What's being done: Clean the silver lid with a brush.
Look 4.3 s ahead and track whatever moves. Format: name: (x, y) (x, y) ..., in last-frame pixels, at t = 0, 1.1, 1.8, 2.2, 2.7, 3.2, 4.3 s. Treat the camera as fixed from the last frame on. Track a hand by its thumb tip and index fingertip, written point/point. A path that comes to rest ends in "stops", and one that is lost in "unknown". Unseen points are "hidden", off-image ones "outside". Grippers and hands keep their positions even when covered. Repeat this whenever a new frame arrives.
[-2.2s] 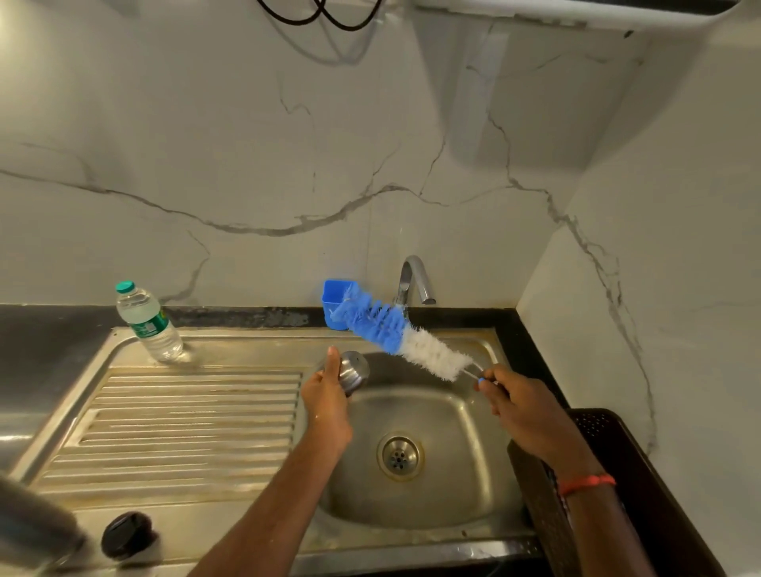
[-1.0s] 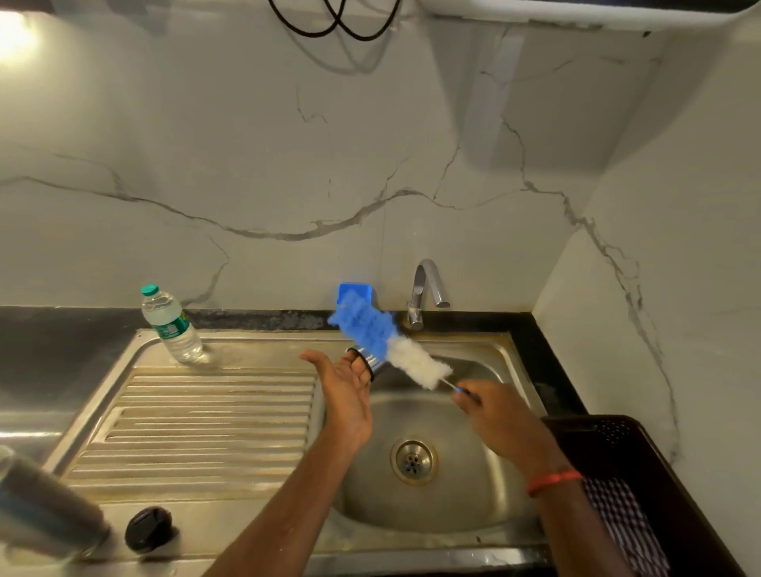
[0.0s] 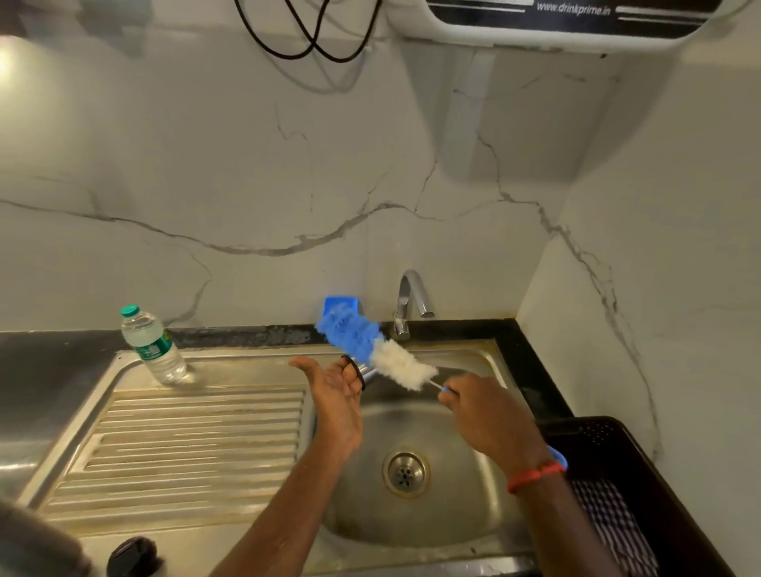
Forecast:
blue and white bottle brush: (420, 377) (403, 375) (412, 351) (412, 359) (434, 366) (383, 353) (417, 359)
silver thermos lid: (359, 370) (353, 341) (354, 358) (348, 371) (336, 373) (333, 367) (311, 377)
left hand: (302, 358)/(360, 352) (262, 353)/(327, 334) (280, 340)/(355, 334) (265, 349)/(342, 331) (268, 347)/(334, 334) (263, 358)/(333, 335) (298, 328)/(324, 355)
right hand: (442, 388)/(445, 405) (435, 388)/(432, 383) (442, 370)/(436, 367) (446, 368)/(438, 364) (453, 373)/(439, 368) (408, 370)/(399, 371) (450, 355)/(451, 350)

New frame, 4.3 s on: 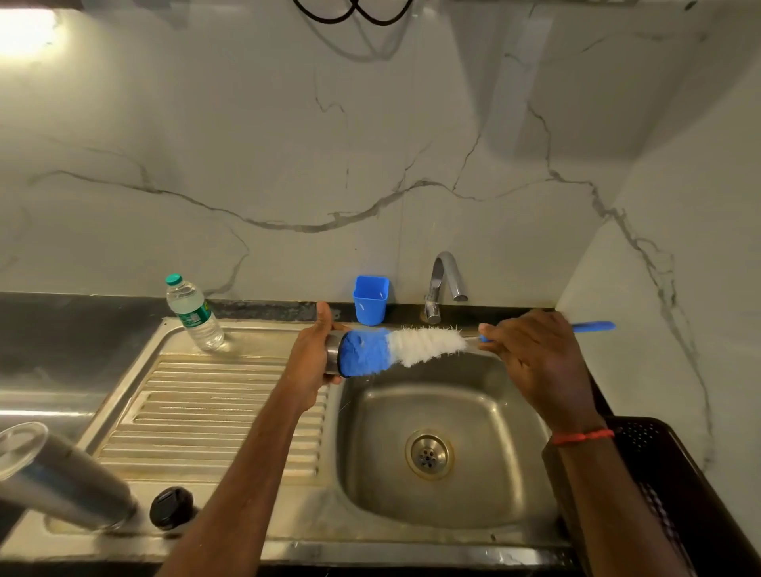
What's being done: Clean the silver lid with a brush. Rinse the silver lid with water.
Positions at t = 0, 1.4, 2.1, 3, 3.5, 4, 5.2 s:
blue and white bottle brush: (447, 343) (426, 350) (463, 342) (395, 299) (375, 244) (370, 235) (370, 235)
silver thermos lid: (339, 353) (323, 342) (302, 319) (310, 337) (322, 334) (340, 341) (452, 329)
left hand: (328, 304)/(352, 332) (313, 307)/(327, 322) (292, 290)/(298, 300) (299, 309)/(307, 318) (311, 307)/(318, 317) (329, 314)/(340, 325) (447, 309)/(434, 314)
right hand: (483, 341)/(484, 335) (454, 354)/(457, 348) (484, 347)/(483, 361) (405, 291)/(392, 293) (372, 218)/(371, 220) (385, 249)/(387, 236) (435, 344)/(454, 319)

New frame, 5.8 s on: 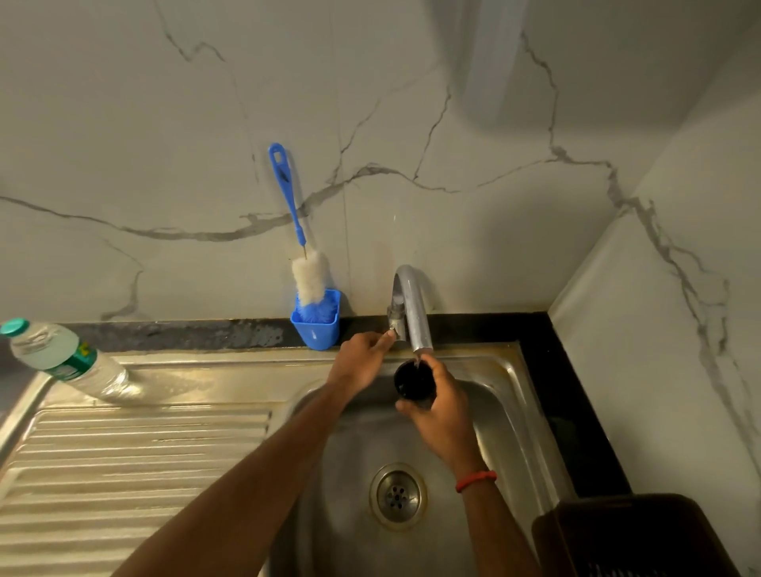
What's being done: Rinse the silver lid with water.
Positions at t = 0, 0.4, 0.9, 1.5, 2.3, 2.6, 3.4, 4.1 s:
silver thermos lid: (414, 382) (406, 389) (419, 388) (407, 390) (399, 378) (396, 388) (425, 390) (407, 405)
left hand: (395, 331)/(392, 354) (400, 323)/(387, 354) (394, 325)/(387, 346) (388, 350)/(395, 367) (377, 361)/(398, 377) (371, 371)/(386, 381) (363, 370)/(375, 378) (369, 375)/(380, 383)
right hand: (396, 408)/(417, 356) (393, 412)/(413, 364) (399, 412)/(413, 369) (399, 396)/(399, 368) (383, 398)/(407, 352) (387, 397)/(415, 360) (431, 379)/(400, 395) (410, 389)/(410, 384)

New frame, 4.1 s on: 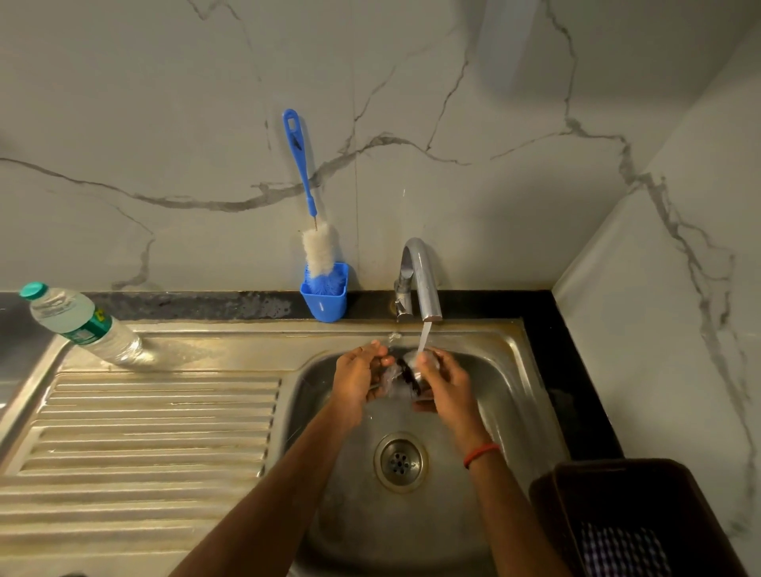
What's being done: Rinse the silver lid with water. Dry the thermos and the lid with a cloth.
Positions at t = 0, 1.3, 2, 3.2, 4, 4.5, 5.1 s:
silver thermos lid: (414, 374) (432, 367) (421, 379) (181, 556) outside outside outside
left hand: (376, 345)/(387, 353) (421, 297)/(414, 297) (374, 403)/(379, 387) (148, 477)/(171, 452) (127, 456)/(137, 436) (236, 452)/(243, 411) (371, 469)/(363, 418)
right hand: (417, 358)/(416, 354) (411, 383)/(426, 344) (401, 411)/(424, 377) outside/(163, 554) outside/(99, 574) (215, 519)/(235, 474) (398, 467)/(406, 429)

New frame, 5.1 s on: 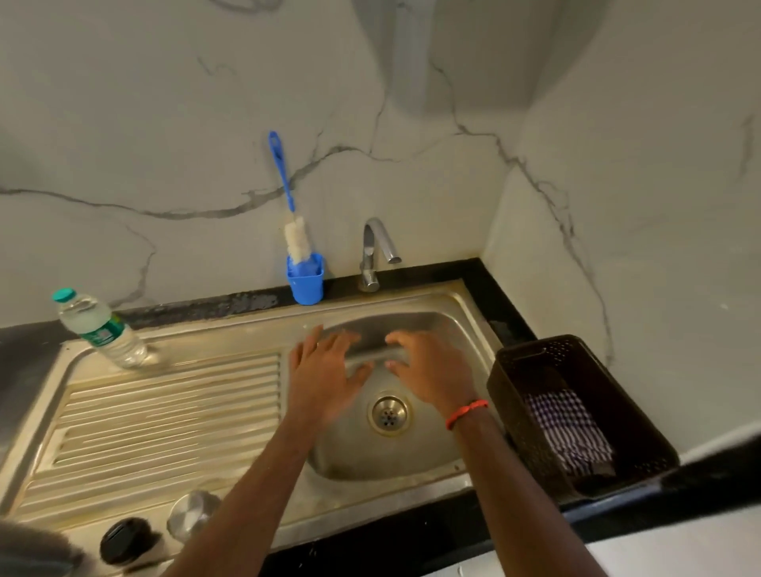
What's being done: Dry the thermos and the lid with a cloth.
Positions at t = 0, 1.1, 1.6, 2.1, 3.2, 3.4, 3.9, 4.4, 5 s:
purple checkered cloth: (570, 431) (534, 429) (554, 409) (501, 315) (264, 357) (242, 368) (227, 381) (139, 327) (197, 310)
steel thermos: (33, 552) (33, 552) (33, 552) (33, 552) (33, 552) (33, 552) outside (126, 390) (184, 370)
left hand: (372, 358)/(359, 333) (485, 363)/(475, 338) (475, 360)/(465, 343) (431, 347)/(417, 324) (67, 411)/(35, 394) outside outside outside/(3, 456) (46, 424)/(78, 416)
right hand: (389, 350)/(390, 327) (529, 426)/(555, 407) (563, 374)/(577, 386) (532, 296)/(515, 284) (247, 350)/(226, 346) (217, 358)/(200, 355) (192, 375)/(180, 375) (125, 381)/(86, 344) (177, 332)/(172, 306)

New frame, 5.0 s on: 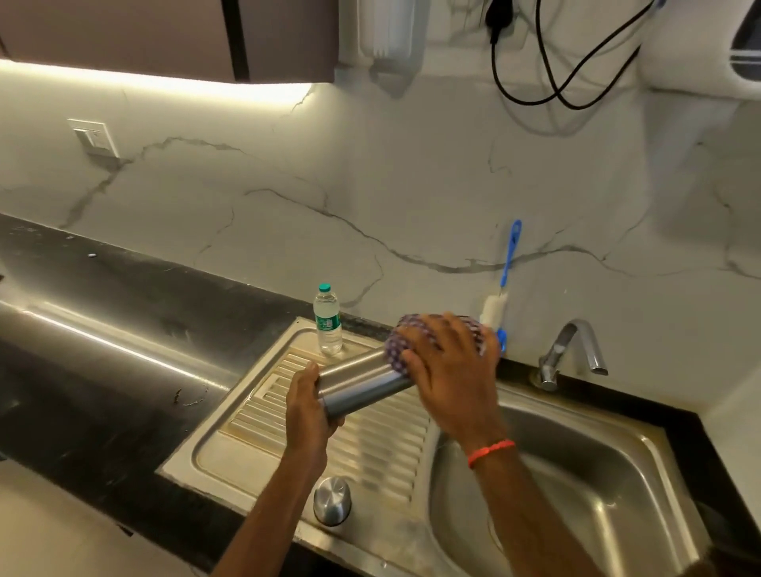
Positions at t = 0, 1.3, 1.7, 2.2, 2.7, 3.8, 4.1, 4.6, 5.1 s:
purple checkered cloth: (416, 335) (478, 288) (534, 321) (525, 313) (526, 340) (482, 263) (444, 377) (469, 334) (467, 361)
steel thermos: (378, 376) (422, 359) (453, 349) (466, 324) (494, 332) (483, 367) (431, 310) (417, 326) (418, 332)
left hand: (313, 368)/(322, 373) (390, 367)/(422, 391) (398, 361)/(402, 356) (424, 347)/(464, 368) (507, 340)/(490, 311) (448, 325)/(488, 335) (376, 311)/(450, 331) (435, 327)/(471, 329) (447, 327)/(475, 343)
right hand: (415, 347)/(413, 326) (467, 289)/(469, 271) (537, 255)/(519, 283) (541, 298)/(497, 285) (544, 316)/(523, 298) (471, 277)/(465, 254) (437, 397)/(427, 356) (470, 355)/(466, 312) (464, 384)/(454, 343)

